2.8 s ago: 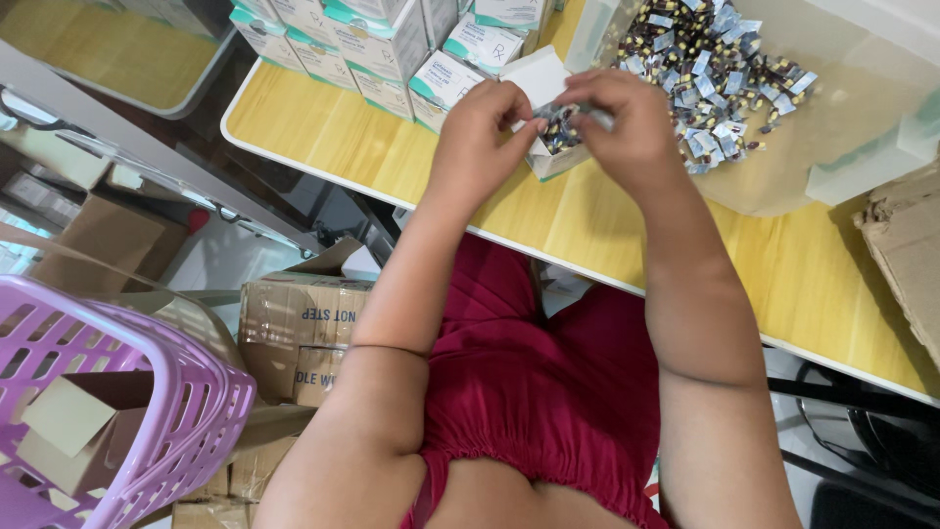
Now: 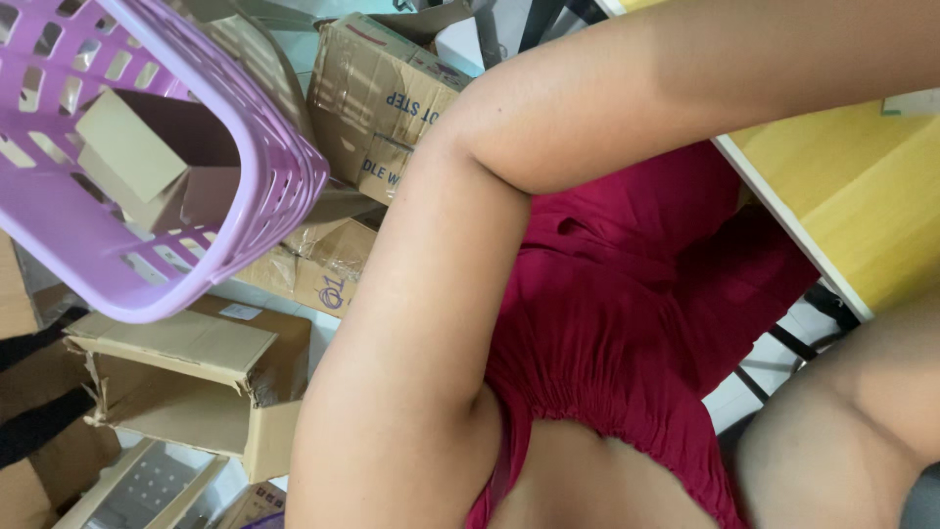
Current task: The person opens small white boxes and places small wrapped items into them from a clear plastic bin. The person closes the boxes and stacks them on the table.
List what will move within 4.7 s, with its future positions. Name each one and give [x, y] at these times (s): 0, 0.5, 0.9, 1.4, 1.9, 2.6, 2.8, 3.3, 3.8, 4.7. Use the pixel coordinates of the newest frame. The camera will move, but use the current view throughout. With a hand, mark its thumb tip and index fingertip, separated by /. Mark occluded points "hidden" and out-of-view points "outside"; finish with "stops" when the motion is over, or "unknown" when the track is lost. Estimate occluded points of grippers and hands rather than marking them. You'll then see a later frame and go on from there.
white and teal medicine box: [914, 103] [914, 103] [914, 103] outside outside outside outside outside hidden hidden

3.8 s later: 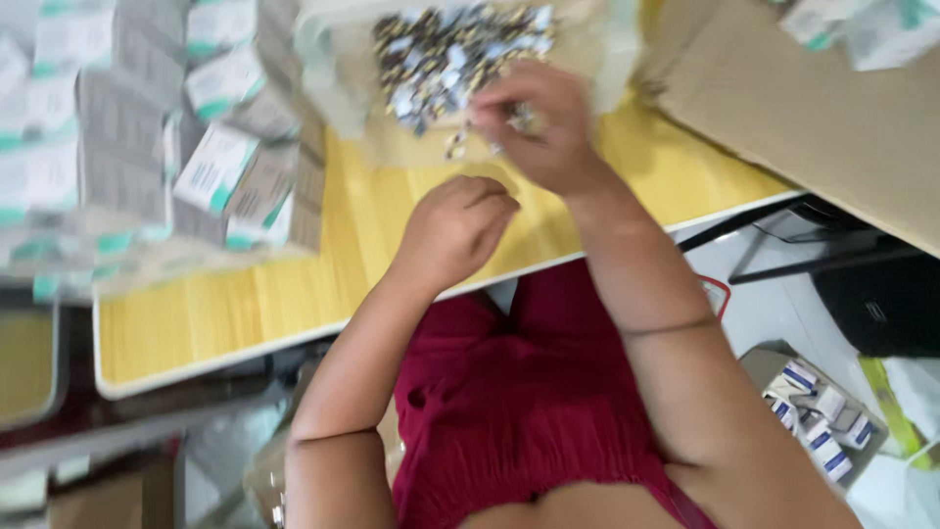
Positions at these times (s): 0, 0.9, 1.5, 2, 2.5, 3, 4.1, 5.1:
white and teal medicine box: hidden [858, 46] [785, 49] [517, 142] [510, 125] [507, 147] [642, 166] [447, 216]
left hand: [502, 216]/[507, 209] [550, 189]/[557, 185] [570, 204]/[566, 153] [523, 184]/[476, 150] [499, 171]/[461, 132] [504, 186]/[501, 144] [550, 215]/[566, 191] [449, 253]/[424, 197]
right hand: [491, 119]/[500, 108] [890, 8]/outside [815, 13]/[821, 26] [555, 160]/[548, 128] [532, 159]/[532, 109] [553, 169]/[545, 150] [652, 207]/[647, 158] [474, 244]/[470, 199]

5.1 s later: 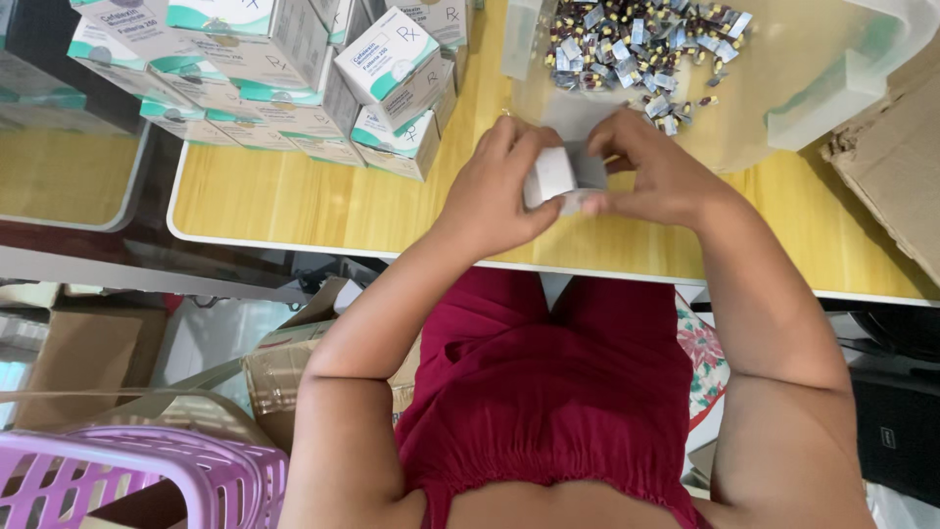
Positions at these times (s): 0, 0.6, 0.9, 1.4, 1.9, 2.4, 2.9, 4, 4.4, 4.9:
white and teal medicine box: [570, 165] [529, 163] [520, 151] [529, 141] [570, 156] [547, 147] [552, 161] stops
small foil capsule packet: hidden hidden hidden [634, 23] [646, 54] [541, 157] [541, 157] hidden hidden hidden
left hand: [557, 207]/[555, 136] [529, 217]/[491, 155] [519, 205]/[481, 116] [535, 194]/[484, 115] [565, 176]/[523, 99] [551, 180]/[502, 98] [528, 146]/[488, 102] [524, 140]/[504, 100] [600, 114]/[596, 83] [609, 69]/[616, 64]
right hand: [584, 204]/[595, 153] [567, 163]/[549, 122] [594, 111]/[584, 88] [623, 37]/[630, 1] [616, 73]/[610, 57] [620, 44]/[627, 6] [615, 45]/[621, 28] [566, 80]/[566, 65] [633, 81]/[635, 40] [654, 33]/[660, 14]

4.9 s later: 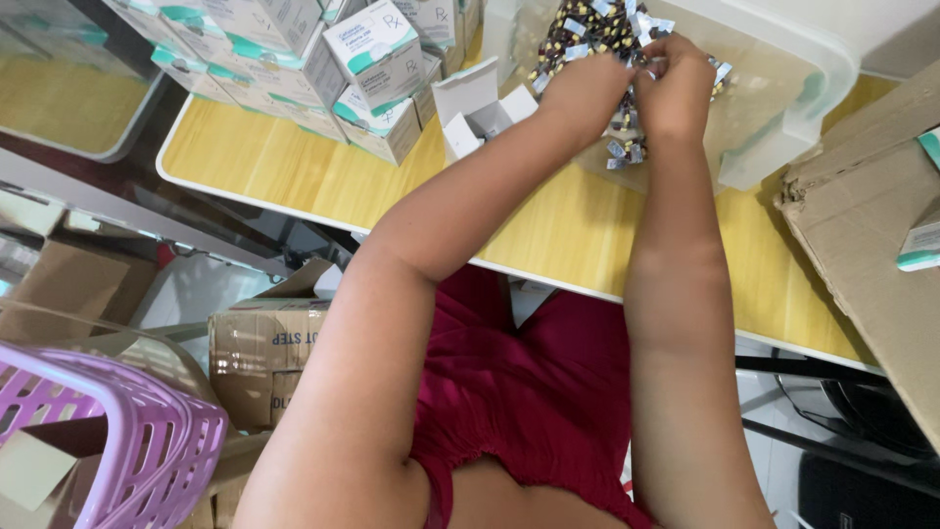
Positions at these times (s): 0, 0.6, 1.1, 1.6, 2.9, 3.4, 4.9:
white and teal medicine box: [482, 121] [482, 121] [482, 121] [482, 121] [482, 121] [482, 121] [470, 155]
small foil capsule packet: [646, 66] [591, 56] [502, 141] hidden hidden hidden hidden
left hand: [596, 96]/[603, 93] [502, 128]/[518, 123] [484, 89]/[491, 81] [503, 102]/[508, 94] [581, 68]/[587, 62] [591, 55]/[594, 54] [473, 192]/[473, 143]
right hand: [642, 72]/[649, 55] [591, 69]/[604, 46] [500, 146]/[501, 122] [572, 110]/[587, 65] [630, 92]/[645, 61] [638, 77]/[644, 64] [506, 149]/[511, 119]

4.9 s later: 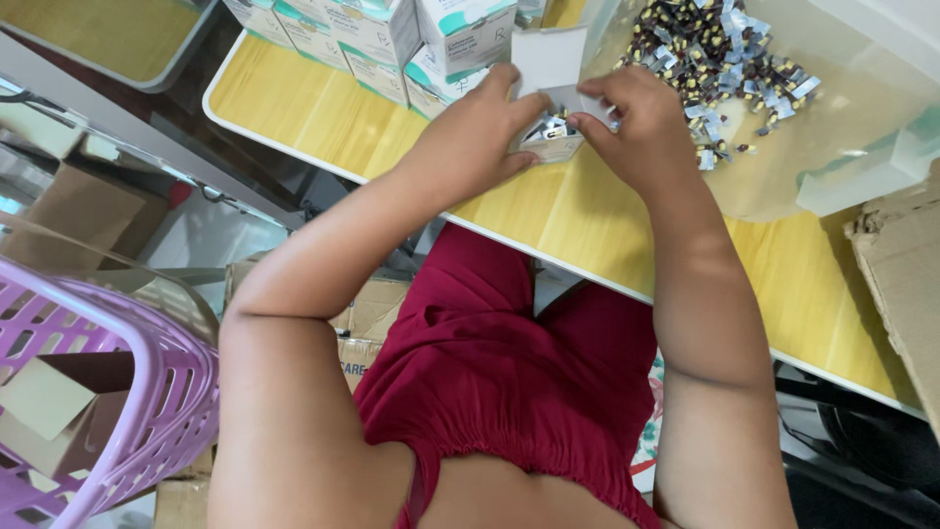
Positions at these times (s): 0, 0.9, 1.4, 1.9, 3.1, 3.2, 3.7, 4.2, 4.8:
white and teal medicine box: [551, 118] [578, 121] stops
small foil capsule packet: hidden hidden [713, 86] [747, 74] [605, 109] [577, 132] hidden hidden hidden
small foil capsule packet: hidden hidden hidden hidden hidden hidden hidden [704, 36] [577, 118]
left hand: [532, 160]/[541, 107] [572, 180]/[576, 169] [682, 129]/[683, 119] [701, 140]/[712, 135] [575, 80]/[597, 74] [574, 78]/[596, 71] [579, 66]/[593, 60] [597, 84]/[614, 55] [579, 58]/[594, 45]
right hand: [571, 118]/[583, 85] [690, 77]/[698, 58] [708, 88]/[716, 71] [748, 74]/[750, 60] [610, 120]/[612, 104] [619, 113]/[621, 92] [656, 89]/[644, 67] [698, 47]/[706, 31] [565, 121]/[567, 99]

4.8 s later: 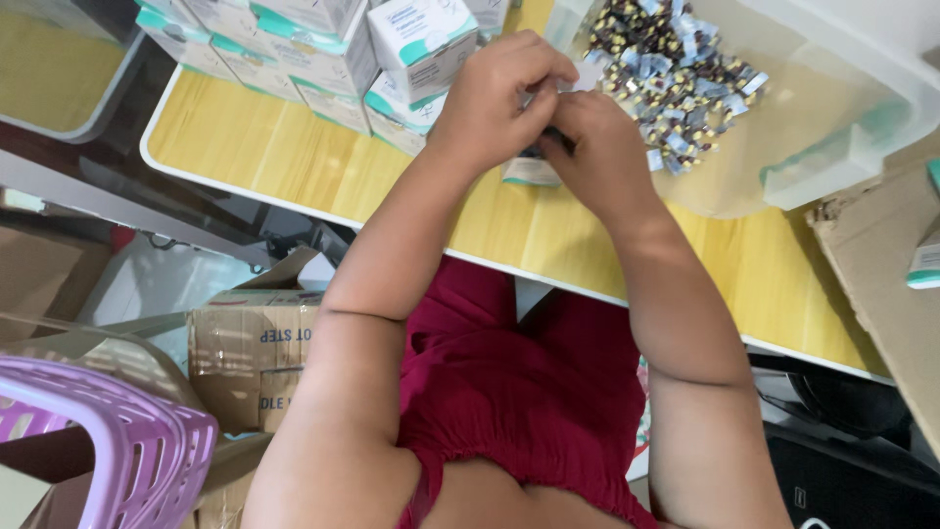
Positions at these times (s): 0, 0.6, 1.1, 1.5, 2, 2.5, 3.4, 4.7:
small foil capsule packet: hidden hidden hidden hidden [614, 92] [566, 103] hidden hidden
small foil capsule packet: hidden hidden hidden [724, 67] [707, 78] [702, 76] [706, 67] [595, 102]
left hand: [558, 81]/[573, 69] [704, 61]/[717, 13] [687, 44]/[686, 36] [679, 43]/[688, 26] [624, 109]/[639, 79] [578, 121]/[589, 93] [696, 73]/[707, 59] [569, 84]/[571, 78]
right hand: [543, 140]/[544, 119] [659, 97]/[700, 42] [710, 79]/[712, 52] [704, 77]/[718, 52] [685, 84]/[694, 65] [683, 84]/[692, 60] [689, 63]/[698, 59] [593, 112]/[596, 74]

